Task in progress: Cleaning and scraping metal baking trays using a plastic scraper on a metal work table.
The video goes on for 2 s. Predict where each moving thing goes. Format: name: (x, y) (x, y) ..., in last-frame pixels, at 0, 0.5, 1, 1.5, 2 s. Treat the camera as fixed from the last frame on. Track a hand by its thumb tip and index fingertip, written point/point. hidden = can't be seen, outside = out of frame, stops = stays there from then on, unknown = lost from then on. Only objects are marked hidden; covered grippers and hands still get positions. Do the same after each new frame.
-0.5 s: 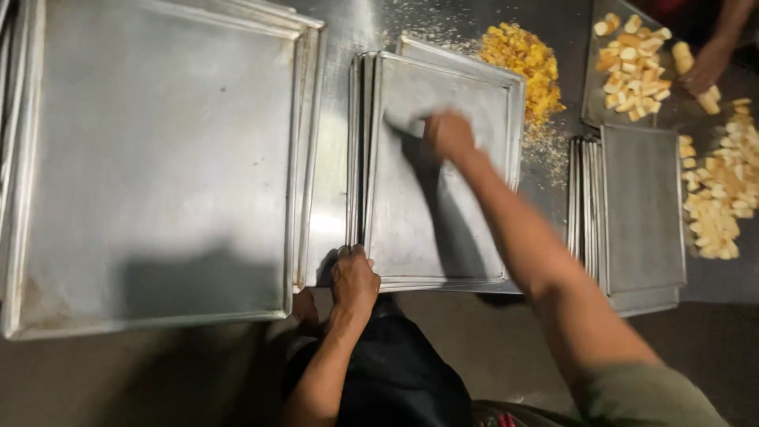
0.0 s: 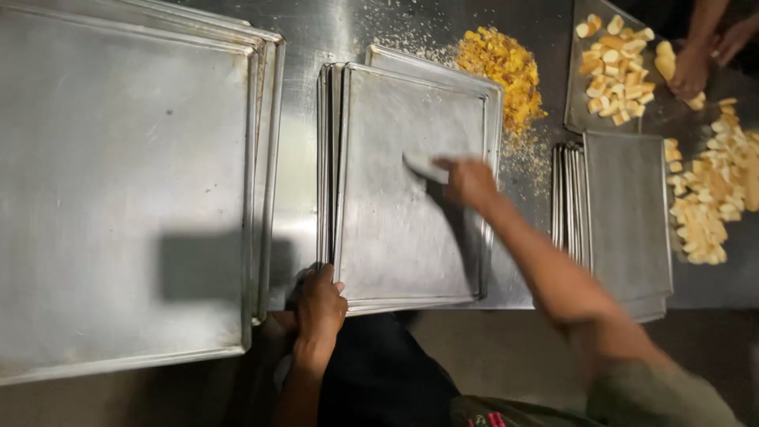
white plastic scraper: (429, 168) (422, 240) (453, 207) (455, 195) (399, 199)
right hand: (451, 194)/(435, 166) (447, 244)/(430, 229) (473, 212)/(455, 204) (474, 201)/(460, 195) (414, 211)/(403, 191)

